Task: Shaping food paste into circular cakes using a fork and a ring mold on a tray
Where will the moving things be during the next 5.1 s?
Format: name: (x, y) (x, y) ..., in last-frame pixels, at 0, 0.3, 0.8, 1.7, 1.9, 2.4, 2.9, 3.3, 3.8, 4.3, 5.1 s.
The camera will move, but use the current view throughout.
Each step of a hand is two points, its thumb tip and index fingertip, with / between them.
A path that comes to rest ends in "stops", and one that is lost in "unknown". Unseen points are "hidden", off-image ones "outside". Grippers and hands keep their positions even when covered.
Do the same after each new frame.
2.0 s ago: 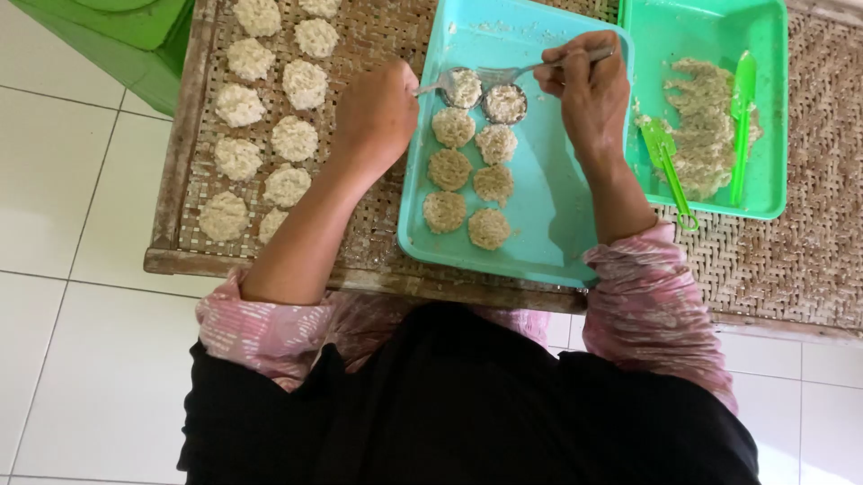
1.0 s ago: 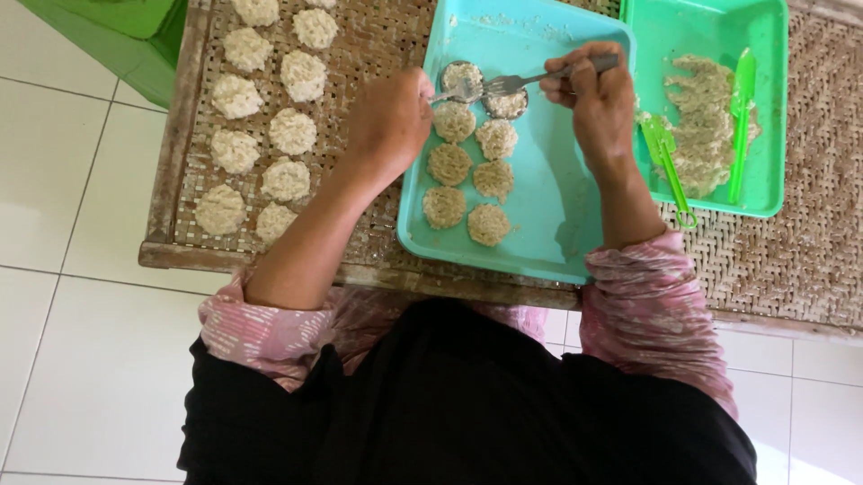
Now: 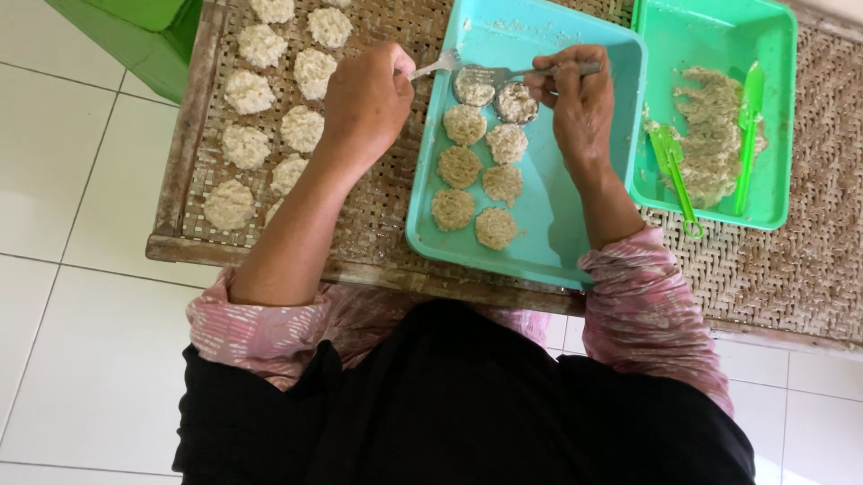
metal fork: (425, 70) (429, 81) (436, 90) (463, 104) (465, 107) (462, 110) (448, 76) (444, 69) (438, 71) (431, 79) (423, 97)
metal fork: (531, 71) (532, 67) (552, 77) (605, 94) (604, 96) (609, 102) (573, 92) (617, 58) (578, 47) (573, 44) (560, 74)
metal ring mold: (516, 102) (516, 102) (516, 102) (516, 102) (516, 102) (516, 102) (503, 99) (541, 48) (544, 57) (517, 59) (517, 59)
left hand: (399, 82)/(406, 72) (405, 90)/(412, 84) (416, 94)/(420, 97) (443, 108)/(450, 107) (443, 112)/(450, 112) (443, 118)/(448, 114) (421, 92)/(428, 78) (416, 84)/(421, 77) (413, 86)/(416, 77) (408, 90)/(411, 81) (402, 103)/(406, 95)
right hand: (566, 63)/(560, 60) (570, 58)/(564, 56) (587, 67)/(580, 63) (643, 92)/(643, 87) (644, 95)/(643, 89) (657, 96)/(650, 96) (622, 83)/(615, 80) (667, 64)/(659, 64) (608, 42)/(606, 34) (602, 40)/(599, 31) (599, 63)/(597, 55)

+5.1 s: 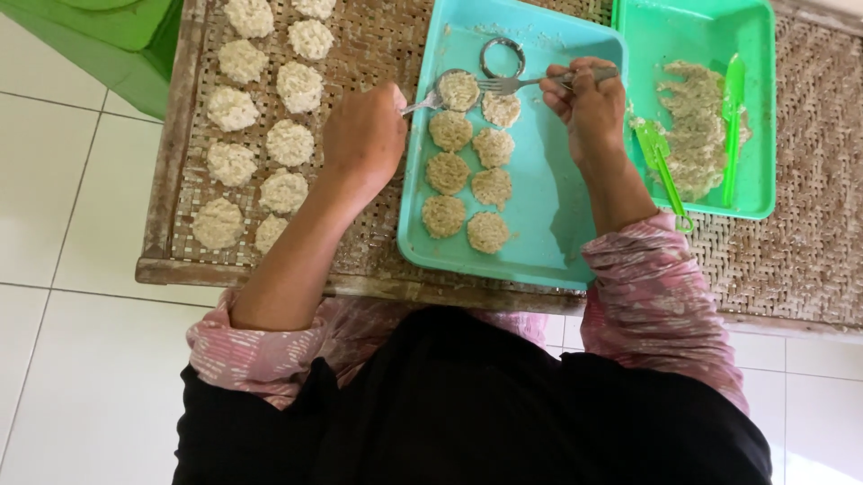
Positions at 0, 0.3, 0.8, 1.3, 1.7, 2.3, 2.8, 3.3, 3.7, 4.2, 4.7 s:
metal fork: (413, 108) (415, 95) (407, 77) (404, 67) (405, 70) (417, 70) (423, 71) (543, 175) (570, 196) (532, 157) (516, 161)
metal fork: (545, 81) (552, 77) (528, 81) (552, 37) (516, 38) (507, 38) (569, 49) (508, 188) (555, 225) (489, 183) (477, 180)
metal ring mold: (457, 90) (461, 86) (454, 95) (492, 38) (467, 46) (460, 54) (473, 66) stops
long green plastic spatula: (732, 127) (732, 127) (732, 127) (732, 127) (732, 127) (732, 127) (732, 127) (732, 127) (732, 127) (782, 137) (786, 135)
left hand: (392, 114)/(396, 106) (392, 105)/(396, 95) (382, 89)/(388, 79) (376, 86)/(381, 72) (376, 86)/(384, 76) (395, 81)/(404, 76) (402, 83)/(407, 70) (489, 170)/(504, 203) (539, 217)/(548, 221) (504, 194)/(515, 198) (498, 196)/(504, 191)
right hand: (582, 70)/(580, 62) (597, 66)/(593, 63) (573, 72)/(563, 68) (600, 45)/(594, 37) (548, 27)/(551, 22) (519, 30)/(516, 29) (584, 47)/(580, 41) (556, 274)/(516, 221) (623, 296)/(608, 266) (750, 199)/(785, 193) (817, 184)/(806, 154)

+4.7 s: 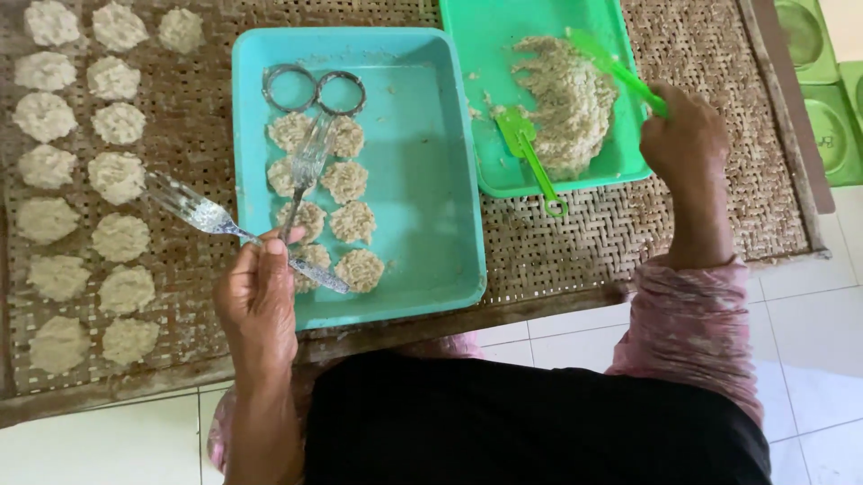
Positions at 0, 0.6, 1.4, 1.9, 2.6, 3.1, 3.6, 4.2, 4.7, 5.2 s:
metal fork: (295, 202) (283, 208) (273, 205) (276, 206) (274, 214) (273, 217) (273, 216) (275, 216) (267, 216) (258, 218)
metal fork: (251, 237) (236, 232) (225, 232) (228, 231) (227, 237) (228, 243) (226, 240) (227, 240) (221, 240) (212, 241)
long green plastic spatula: (626, 77) (531, 93) stops
green spatula with loop handle: (531, 158) (531, 158) (614, 113) (604, 107) (569, 93) (565, 99) (553, 79) (594, 90) (576, 112) (590, 90)
left hand: (279, 248)/(297, 236) (263, 243)/(288, 233) (248, 243)/(276, 233) (253, 241)/(276, 231) (248, 252)/(270, 242) (253, 256)/(273, 249) (251, 251)/(275, 239) (250, 251)/(277, 241) (245, 251)/(272, 237) (237, 252)/(263, 240)
right hand: (667, 119)/(652, 91) (581, 154)/(588, 131) (635, 136)/(615, 100) (621, 121)/(604, 100) (584, 117)/(566, 95) (580, 122)/(564, 96) (581, 101)/(554, 86) (614, 93)/(602, 87) (578, 117)/(584, 110) (596, 95)/(597, 90)

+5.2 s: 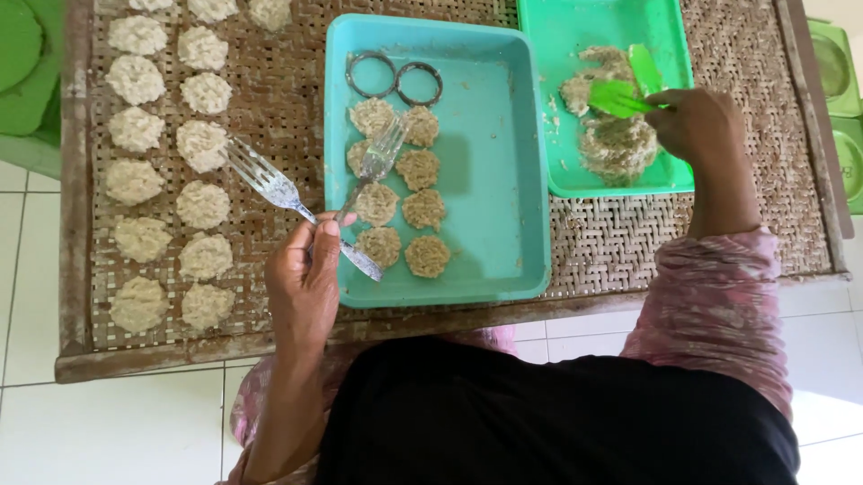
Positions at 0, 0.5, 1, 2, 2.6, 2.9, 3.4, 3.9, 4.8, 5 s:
metal fork: (353, 197) (353, 195) (310, 132) (334, 68) (353, 78) (335, 68) (332, 64) (340, 64) (370, 69) (381, 72)
metal fork: (309, 216) (307, 215) (265, 152) (310, 38) (337, 46) (310, 39) (312, 35) (315, 35) (346, 53) (357, 53)
green spatula with loop handle: (642, 105) (598, 111) (625, 69) (428, 41) (419, 38) (439, 51) (433, 53) (626, 32) (662, 85) (632, 93)
left hand: (334, 227)/(352, 219) (334, 228)/(352, 217) (287, 158)/(303, 167) (310, 73)/(306, 103) (336, 88)/(332, 109) (307, 79)/(306, 104) (305, 73)/(310, 101) (313, 68)/(311, 97) (344, 79)/(342, 115) (359, 74)/(347, 115)
right hand: (651, 109)/(651, 105) (612, 119)/(597, 106) (631, 95)/(628, 63) (464, 46)/(445, 29) (451, 49)/(435, 29) (469, 61)/(453, 38) (456, 53)/(441, 39) (647, 48)/(641, 31) (670, 90)/(669, 80) (641, 91)/(636, 84)

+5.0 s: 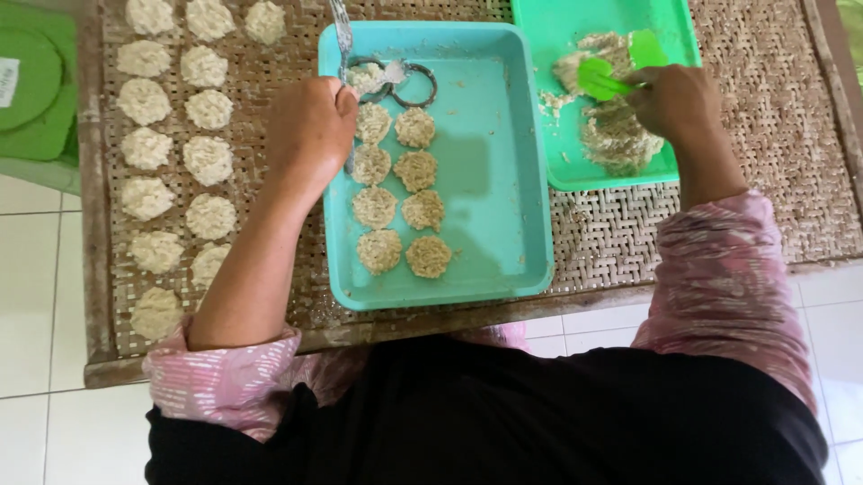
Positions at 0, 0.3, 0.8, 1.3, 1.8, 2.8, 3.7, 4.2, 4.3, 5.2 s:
metal fork: (367, 88) (355, 82) (358, 70) (385, 108) (373, 112) (371, 90) (406, 38) (421, 59) (391, 82) (370, 89)
metal fork: (344, 73) (328, 64) (329, 62) (366, 91) (348, 88) (341, 71) (381, 66) (449, 35) (505, 23) (498, 64)
green spatula with loop handle: (623, 89) (632, 72) (453, 74) (427, 79) (443, 105) (440, 101) (569, 201) stops
left hand: (347, 91)/(339, 128) (334, 91)/(332, 126) (334, 83)/(338, 113) (368, 111)/(363, 144) (349, 115)/(345, 143) (347, 98)/(350, 118) (387, 61)/(406, 66) (404, 88)/(413, 92) (375, 101)/(382, 94) (350, 99)/(356, 92)
right hand: (634, 87)/(629, 80) (651, 89)/(645, 63) (504, 69)/(490, 52) (478, 86)/(466, 57) (492, 97)/(476, 83) (485, 99)/(468, 79) (514, 98)/(497, 81) (484, 62)/(478, 60) (528, 41)/(519, 33) (529, 51)/(545, 37)

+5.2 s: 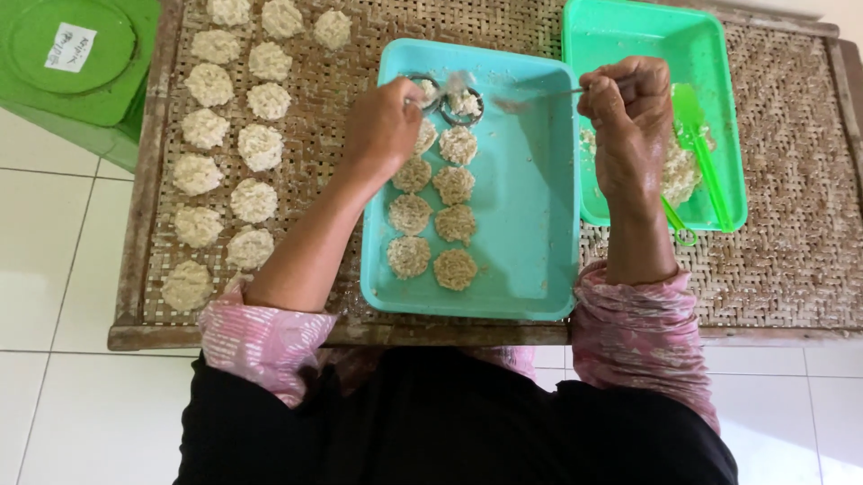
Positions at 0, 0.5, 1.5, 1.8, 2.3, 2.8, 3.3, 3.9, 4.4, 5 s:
metal fork: (434, 100) (429, 111) (407, 87) (407, 95) (430, 119) (432, 117) (436, 127) (417, 113) (399, 96) (386, 104)
metal fork: (566, 92) (526, 93) (505, 98) (499, 81) (501, 95) (512, 105) (513, 97) (522, 100) (513, 93) (470, 76)
left hand: (415, 106)/(420, 101) (409, 117)/(414, 117) (381, 103)/(387, 91) (386, 108)/(391, 98) (408, 128)/(414, 121) (412, 128)/(418, 116) (417, 137)/(421, 130) (398, 126)/(403, 122) (379, 104)/(387, 109) (364, 114)/(371, 117)
right hand: (599, 84)/(615, 73) (545, 87)/(544, 82) (524, 82)/(522, 83) (511, 66)/(510, 67) (521, 82)/(518, 82) (529, 87)/(528, 88) (532, 85)/(529, 86) (546, 86)/(543, 87) (534, 76)/(531, 79) (491, 57)/(488, 60)

